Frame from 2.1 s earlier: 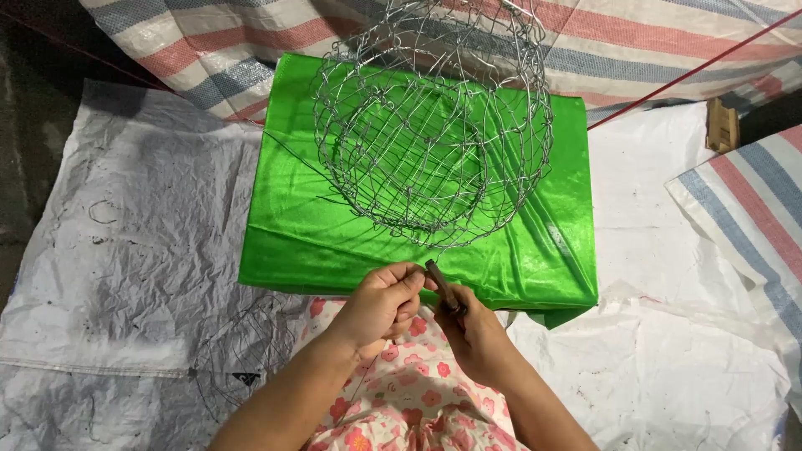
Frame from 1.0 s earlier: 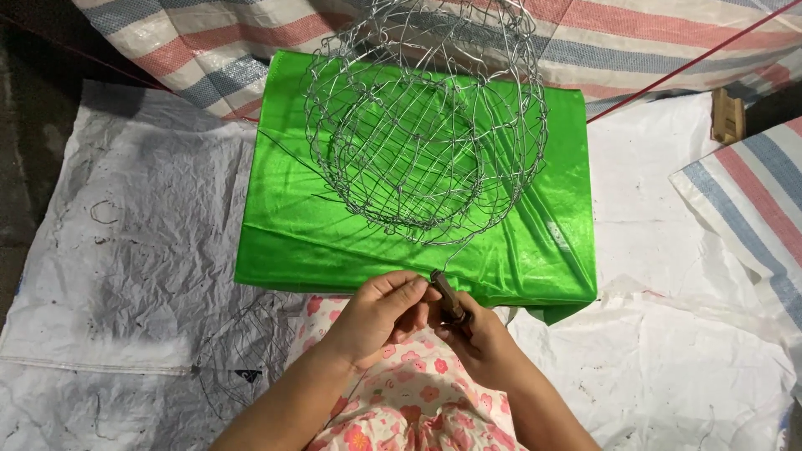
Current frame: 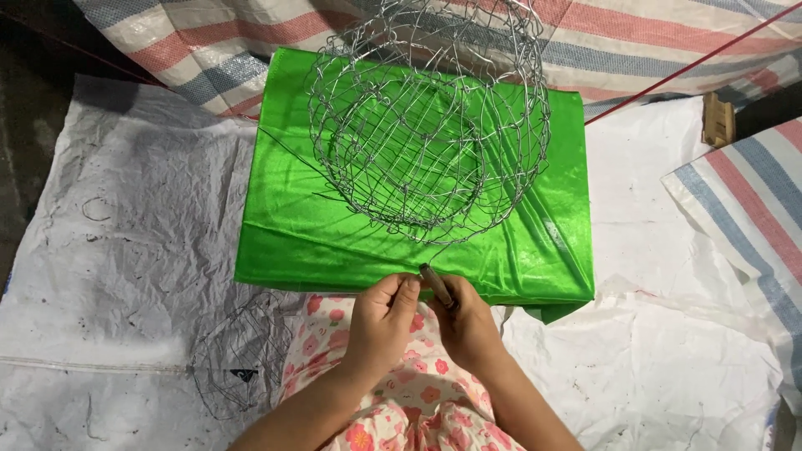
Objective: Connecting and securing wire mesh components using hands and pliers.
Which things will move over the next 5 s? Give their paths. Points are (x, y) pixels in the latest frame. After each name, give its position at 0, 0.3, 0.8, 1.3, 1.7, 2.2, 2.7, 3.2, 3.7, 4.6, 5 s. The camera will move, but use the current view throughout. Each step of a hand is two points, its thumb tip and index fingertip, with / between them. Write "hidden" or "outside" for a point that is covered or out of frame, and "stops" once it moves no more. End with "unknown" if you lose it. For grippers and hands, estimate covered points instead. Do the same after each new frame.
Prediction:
silver wire mesh basket: (429, 115) (429, 115) (429, 115) (429, 115) (429, 115) (429, 115) (429, 115) (437, 116) (453, 81) (440, 106) (437, 110)
red-and-black pliers: (442, 293) (491, 285) (498, 260) (509, 275) stops
long silver wire strand: (432, 259) (450, 271) (484, 270) (462, 280) (531, 237) (552, 255) (599, 224) (603, 237) (611, 189) (561, 176) (478, 153)
left hand: (416, 286)/(428, 292) (421, 286)/(438, 286) (427, 296)/(440, 294) (444, 296)/(447, 297) (396, 313)/(412, 307) (411, 316)/(430, 305) (436, 288)/(438, 270) (393, 229)/(394, 223) (399, 176)/(399, 174) (383, 224)/(381, 230) (376, 234)/(365, 235)
right hand: (431, 304)/(435, 282) (489, 304)/(490, 281) (487, 275)/(493, 242) (466, 285)/(469, 269) (567, 207)/(563, 213) (561, 225)/(560, 213) (485, 269)/(482, 282) (501, 245)/(499, 264) (505, 212)/(491, 217) (468, 239)/(461, 243) (456, 240)/(446, 239)

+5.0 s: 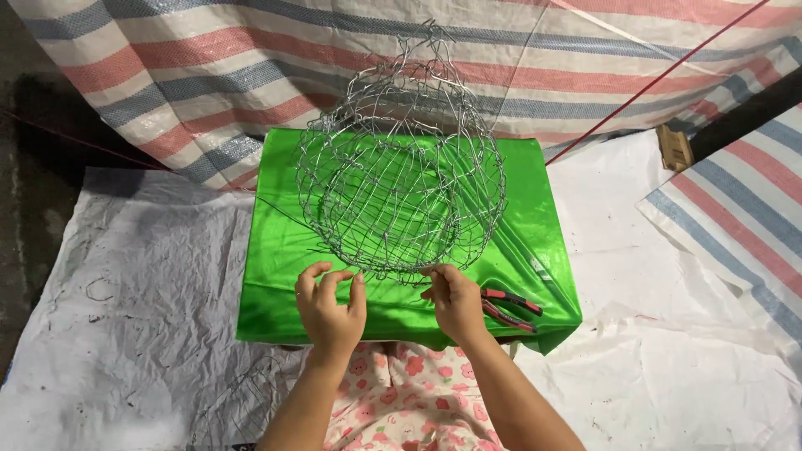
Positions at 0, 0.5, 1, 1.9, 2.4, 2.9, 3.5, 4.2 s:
silver wire mesh basket: (401, 163) (407, 165) (404, 162) (405, 157) (403, 152) (452, 123) (457, 119) (466, 115)
long silver wire strand: (445, 194) (443, 112) (443, 114) (442, 117) (516, 194) (627, 175) (637, 162) (548, 89)
left hand: (360, 275)/(350, 276) (478, 191)/(477, 137) (477, 179)/(454, 112) (461, 207)/(440, 138) (345, 233)/(291, 185) (405, 206)/(374, 155) (440, 206)/(412, 186) (461, 221)/(444, 198)
right hand: (436, 273)/(427, 274) (434, 278)/(424, 276) (435, 280)/(425, 275) (438, 287)/(426, 277) (447, 277)/(436, 284) (533, 220)/(519, 226) (559, 208)/(545, 211) (483, 226)/(473, 219)

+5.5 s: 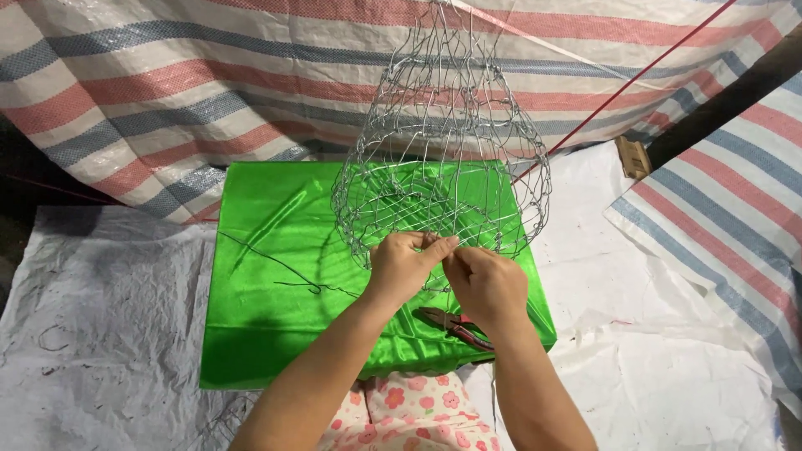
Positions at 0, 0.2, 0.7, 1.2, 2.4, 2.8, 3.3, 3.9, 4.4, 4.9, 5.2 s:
silver wire mesh basket: (442, 150) (440, 151) (440, 157) (438, 159) (438, 161) (438, 163) (440, 162) (436, 162) stops
long silver wire strand: (461, 138) (452, 135) (454, 140) (453, 148) (449, 153) (447, 156) (448, 154) (447, 151) (449, 150) (441, 152) (436, 150)
left hand: (453, 238)/(444, 256) (445, 221)/(435, 247) (455, 240)/(445, 238) (443, 236)/(441, 233) (445, 242)/(435, 242) (446, 241)/(437, 237) (447, 243)/(436, 240) (444, 244)/(428, 247) (443, 243)/(426, 249) (443, 248)/(425, 254) (439, 232)/(425, 265)
right hand: (456, 254)/(458, 264) (458, 284)/(457, 274) (436, 299)/(430, 298) (444, 297)/(442, 292) (433, 292)/(429, 293) (426, 294)/(420, 298) (425, 293)/(421, 297) (430, 291)/(425, 296) (426, 292)/(422, 298) stops

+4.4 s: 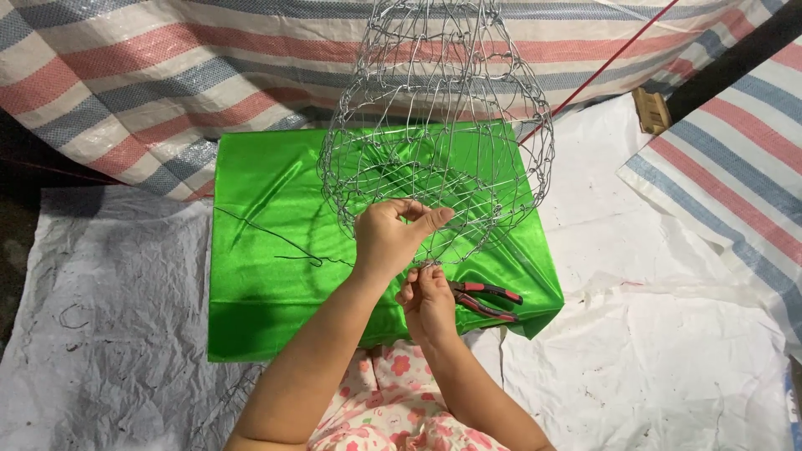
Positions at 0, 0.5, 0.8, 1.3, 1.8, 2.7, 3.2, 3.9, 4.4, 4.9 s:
silver wire mesh basket: (437, 128) (436, 127) (432, 127) (436, 128) (437, 118) (425, 101) (376, 155) (384, 127) (374, 123) (372, 120)
long silver wire strand: (452, 113) (444, 116) (438, 114) (428, 110) (415, 105) (346, 79) (310, 112) (345, 74) (365, 70) (369, 70)
left hand: (445, 212)/(428, 219) (446, 217)/(428, 225) (441, 200)/(427, 236) (442, 204)/(432, 226) (436, 208)/(432, 200) (430, 217)/(418, 209) (368, 203)/(359, 201) (381, 145)/(360, 125) (387, 139)/(354, 125) (390, 151)/(340, 122)
right hand: (431, 264)/(428, 270) (433, 267)/(426, 269) (430, 269)/(423, 271) (431, 264)/(425, 264) (439, 250)/(433, 255) (474, 244)/(437, 223) (433, 271)/(415, 284) (405, 240)/(395, 215) (394, 238)/(386, 210) (403, 238)/(393, 212)

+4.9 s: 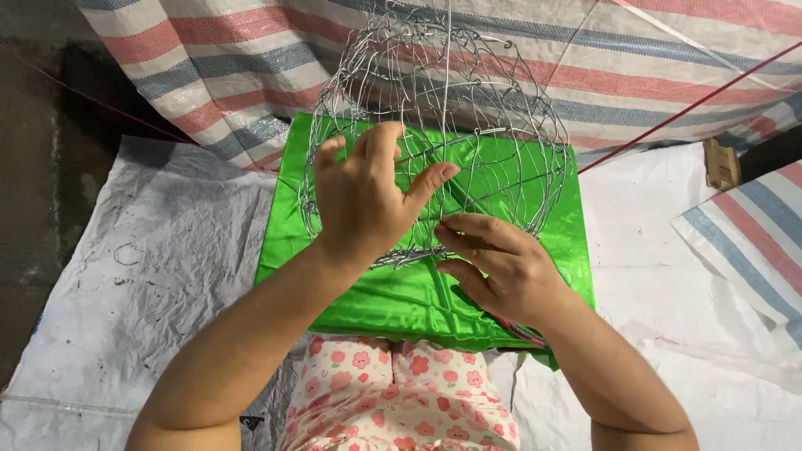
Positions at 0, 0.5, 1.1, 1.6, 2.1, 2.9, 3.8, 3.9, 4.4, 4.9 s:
silver wire mesh basket: (439, 138) (446, 136) (443, 142) (448, 144) (447, 149) (441, 154) (438, 156) (439, 156) (437, 160) (433, 163)
red-and-black pliers: (516, 330) (516, 330) hidden hidden hidden hidden (502, 317) (500, 316) (511, 341) (450, 378)
long silver wire strand: (446, 88) (469, 82) (462, 67) (465, 70) (462, 74) (452, 84) (447, 96) (453, 96) (435, 99) (437, 103)
left hand: (450, 172)/(406, 134) (442, 193)/(425, 154) (438, 207)/(449, 183) (435, 175)/(453, 146) (447, 179)/(447, 135) (441, 179)/(426, 184) (446, 177)/(432, 185) stops
right hand: (443, 263)/(439, 235) (442, 262)/(440, 233) (439, 267)/(439, 242) (439, 272)/(438, 245) (433, 283)/(426, 259) (428, 292)/(430, 277) (503, 339)/(526, 304) (501, 343)/(519, 306) (499, 366)/(502, 360) (438, 414)/(429, 379)

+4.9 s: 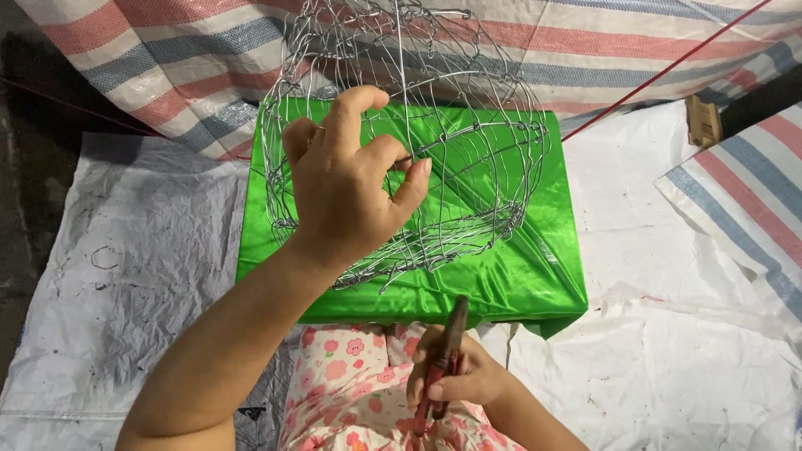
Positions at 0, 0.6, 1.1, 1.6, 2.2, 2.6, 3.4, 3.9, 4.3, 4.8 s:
silver wire mesh basket: (403, 140) (389, 142) (387, 143) (385, 144) (378, 150) (372, 152) (364, 170) (374, 175) (364, 171) (368, 165)
red-and-black pliers: (442, 357) (435, 346) (434, 349) (433, 348) (441, 346) (461, 315) (442, 313) stops
long silver wire strand: (402, 75) (383, 82) (363, 90) (349, 90) (360, 78) (344, 71) (307, 53) (343, 195) (258, 151) (295, 128)
left hand: (422, 154)/(399, 161) (413, 154)/(387, 168) (403, 157)/(384, 173) (399, 160)/(383, 175) (414, 162)/(375, 126) (433, 177)/(388, 144) (412, 197)/(374, 200) (366, 168)/(324, 144) (422, 204)/(447, 196) (456, 227)/(488, 212)
right hand: (433, 394)/(421, 361) (439, 370)/(407, 344) (446, 372)/(410, 350) (446, 370)/(408, 351) (440, 369)/(414, 341) (448, 329)/(442, 293) (429, 329)/(418, 303) (429, 330)/(420, 303) (430, 333)/(418, 310) (422, 338)/(413, 313)

